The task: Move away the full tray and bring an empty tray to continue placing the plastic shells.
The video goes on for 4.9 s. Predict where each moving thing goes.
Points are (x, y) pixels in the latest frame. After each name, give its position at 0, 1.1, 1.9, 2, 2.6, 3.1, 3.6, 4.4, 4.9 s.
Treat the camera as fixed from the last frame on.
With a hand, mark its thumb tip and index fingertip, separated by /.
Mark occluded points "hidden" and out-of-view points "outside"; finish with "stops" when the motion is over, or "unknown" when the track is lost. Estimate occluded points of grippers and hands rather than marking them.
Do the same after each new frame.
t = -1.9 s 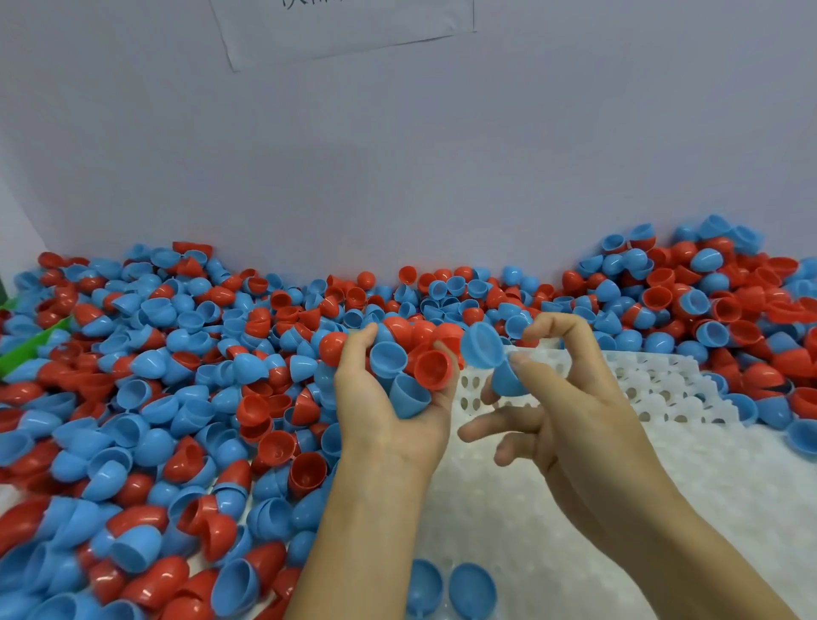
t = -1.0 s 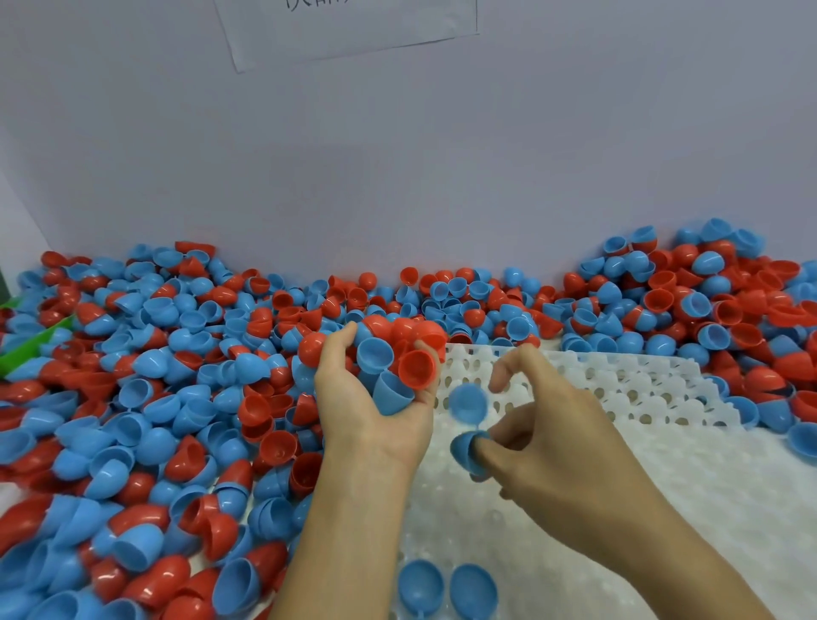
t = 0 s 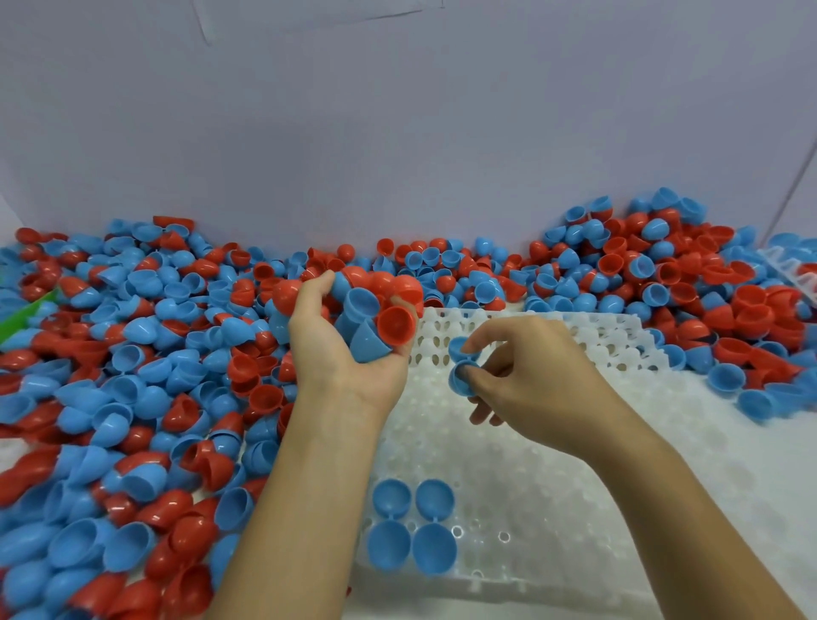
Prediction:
handful of red and blue plastic shells: (361, 308) hidden (355, 328) (360, 329) (380, 330) (372, 327) (383, 329) (367, 331) (365, 335)
blue hinged plastic shell: (463, 364) (481, 513) (482, 530) stops
red hinged plastic shell: (397, 318) hidden (388, 347) (392, 348) (429, 339) (417, 352) (424, 321) (449, 318) (422, 328)
blue hinged plastic shell: (366, 325) hidden (359, 347) (364, 347) (399, 345) (389, 343) (404, 354) (371, 342) (378, 347)
right hand: (459, 362)/(454, 350) (463, 517)/(457, 489) (435, 467)/(455, 471) (417, 384)/(423, 385) (438, 340)/(436, 314) (420, 350)/(403, 332) (437, 334)/(430, 327) (450, 319)/(440, 309) (429, 335)/(412, 316)

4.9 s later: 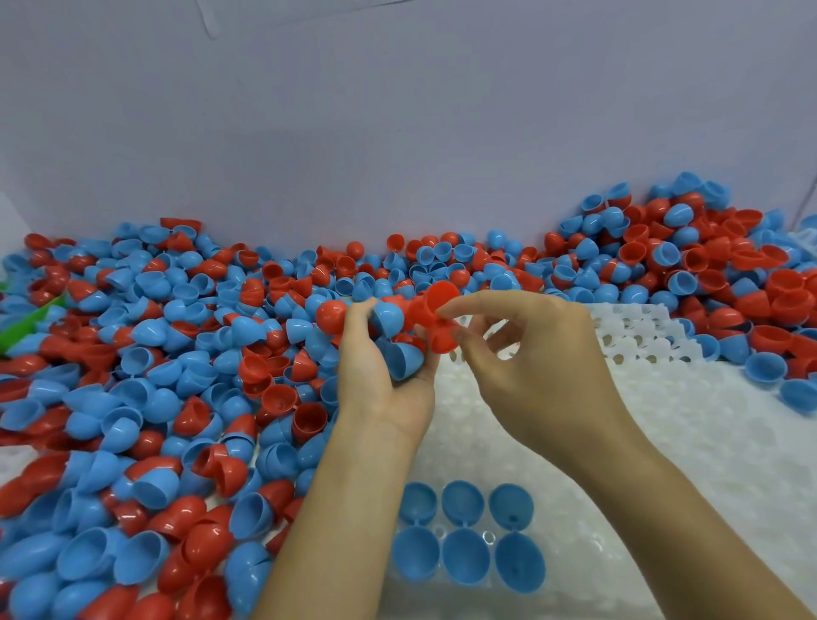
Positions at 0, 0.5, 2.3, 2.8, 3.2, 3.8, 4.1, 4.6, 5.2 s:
handful of red and blue plastic shells: (380, 330) (387, 326) hidden (430, 322) (432, 323) (427, 326) (423, 325) (414, 326) (412, 322)
red hinged plastic shell: (443, 318) (439, 320) hidden (566, 545) stops
red hinged plastic shell: hidden hidden hidden (475, 314) (509, 323) (503, 328) (495, 324) (515, 287) (609, 477)
blue hinged plastic shell: (394, 341) (403, 339) hidden (441, 343) (440, 344) (437, 344) (433, 344) (425, 343) (419, 337)
right hand: (450, 326)/(432, 306) (438, 308)/(428, 307) unknown

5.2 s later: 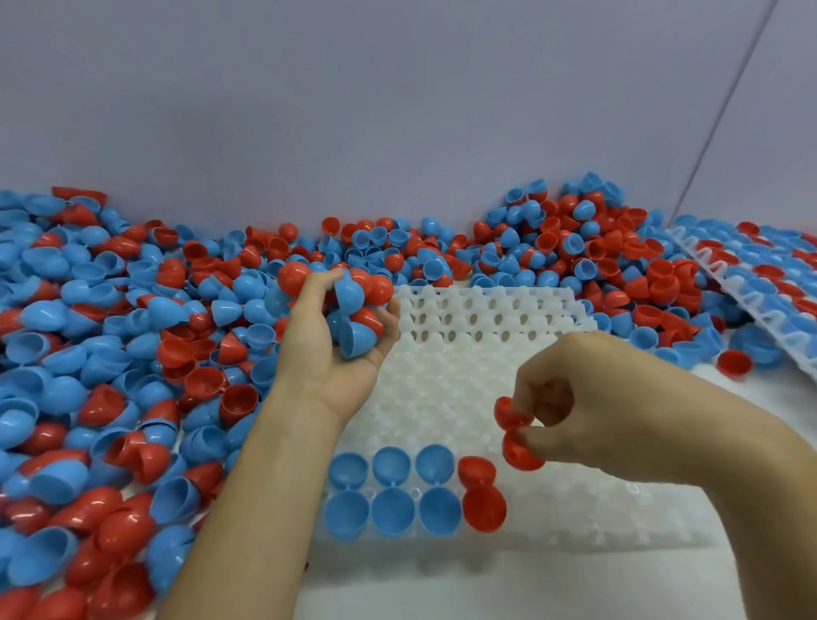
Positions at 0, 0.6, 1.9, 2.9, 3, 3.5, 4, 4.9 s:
red hinged plastic shell: (517, 433) (527, 497) stops
blue hinged plastic shell: (352, 317) (369, 323) (385, 319) (570, 474) (566, 485) (574, 507) stops
left hand: (358, 269)/(372, 274) (371, 274)/(383, 278) (379, 277)/(383, 280) (359, 276)/(359, 277) stops
right hand: (502, 435)/(516, 431) (517, 503)/(511, 481) (401, 327)/(379, 306) (566, 466)/(550, 459) (558, 488)/(542, 465) (558, 489)/(545, 465) (560, 495)/(554, 483) (561, 493)/(536, 461)

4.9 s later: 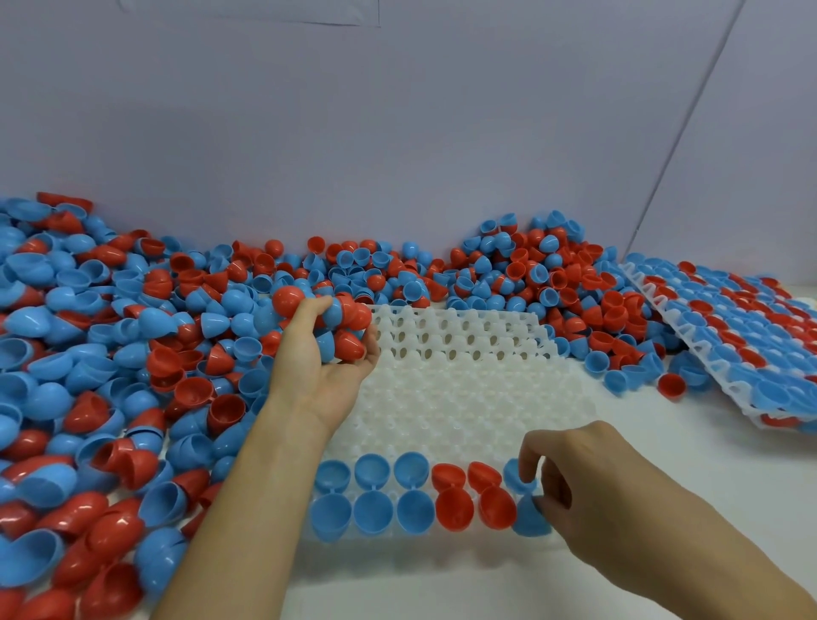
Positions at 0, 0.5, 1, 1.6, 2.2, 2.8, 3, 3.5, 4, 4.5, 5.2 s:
handful of red and blue plastic shells: (327, 321) (326, 323) (339, 320) (358, 311) (348, 314) (343, 306) (351, 305) (342, 308) stops
red hinged plastic shell: hidden hidden (361, 333) (402, 322) (395, 305) (383, 334) (393, 333) (487, 354) (564, 491) (568, 488) (571, 495)
left hand: (343, 297)/(343, 294) (343, 296)/(342, 295) (354, 294)/(354, 290) (375, 292)/(390, 292) (368, 293)/(375, 290) (374, 296)/(373, 288) (381, 295)/(378, 289) (362, 296)/(354, 288) stops
right hand: (522, 495)/(501, 466) (480, 489)/(470, 472) (393, 332)/(386, 314) (405, 308)/(411, 289) (413, 299)/(399, 294) (371, 324)/(373, 319) (384, 326)/(389, 317) (478, 351)/(476, 337) (546, 495)/(535, 480) (547, 488)/(535, 473) (503, 526)/(495, 483)

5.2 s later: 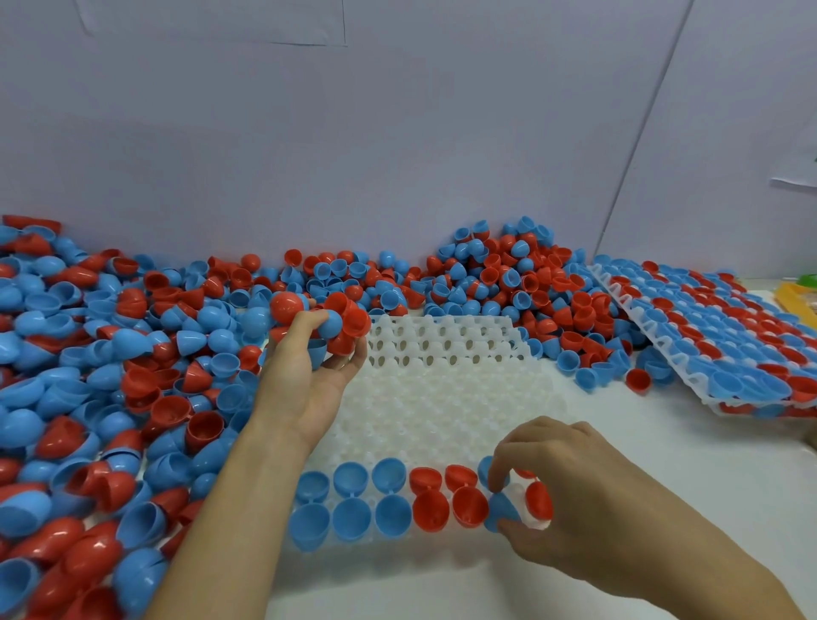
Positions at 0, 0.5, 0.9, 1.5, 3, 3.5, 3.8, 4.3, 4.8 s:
red hinged plastic shell: (351, 318) (351, 318) (350, 319) (347, 317) (345, 318) (350, 322) (358, 316) (396, 309) (426, 315)
red hinged plastic shell: hidden hidden hidden hidden hidden hidden hidden (380, 334) (361, 317)
left hand: (338, 309)/(327, 301) (336, 309)/(327, 299) (336, 309)/(327, 301) (333, 311)/(323, 301) (329, 311)/(320, 302) (334, 313)/(324, 304) (340, 312)/(343, 302) (364, 311)/(374, 297) (347, 308)/(352, 295)
right hand: (476, 523)/(468, 483) (476, 521)/(463, 478) (470, 525)/(454, 471) (478, 519)/(453, 463) (491, 491)/(482, 466) (456, 392)/(439, 372) (356, 322)/(360, 310) (408, 290)/(402, 332) (411, 307)/(416, 300)

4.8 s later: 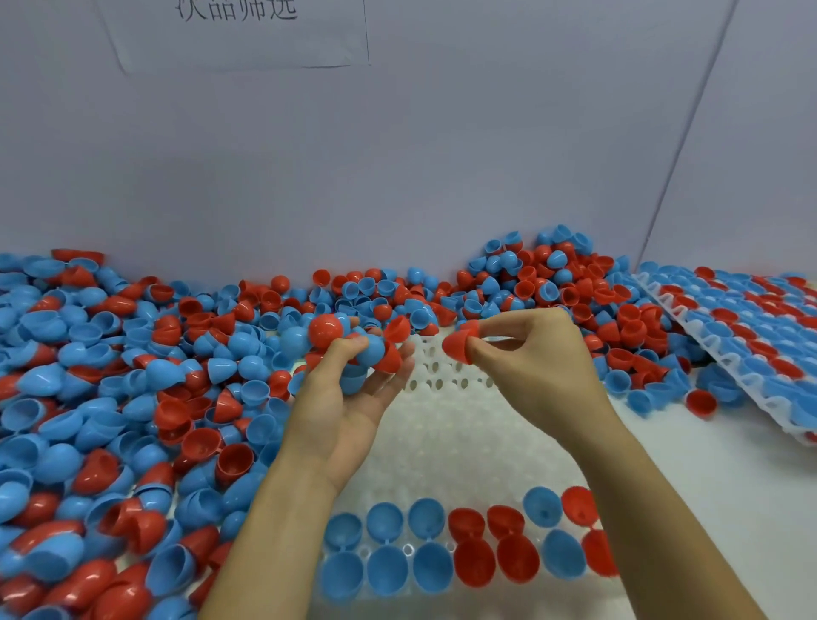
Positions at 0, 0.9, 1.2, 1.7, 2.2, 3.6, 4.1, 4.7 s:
handful of red and blue plastic shells: (350, 346) (348, 349) (353, 349) (370, 351) (376, 351) (361, 348) (346, 343) (343, 340)
red hinged plastic shell: (463, 343) (634, 533) (638, 536) (634, 537) (634, 537) (634, 537) hidden hidden
red hinged plastic shell: (393, 345) (390, 351) (391, 354) (420, 360) (449, 369) (684, 537) (676, 527) (664, 513)
blue hinged plastic shell: hidden hidden hidden hidden hidden (405, 355) (402, 338) (415, 332)
left hand: (378, 336)/(383, 322) (368, 337)/(363, 323) (373, 337)/(372, 326) (407, 354)/(416, 329) (415, 358)/(424, 332) (395, 349)/(406, 332) (389, 338)/(401, 311) (395, 342)/(411, 315)
right hand: (446, 333)/(451, 324) (612, 537)/(589, 498) (631, 537)/(595, 500) (450, 346)/(452, 325) (446, 360)/(451, 344) (650, 507)/(620, 477) (405, 322)/(395, 301) (415, 340)/(396, 321)

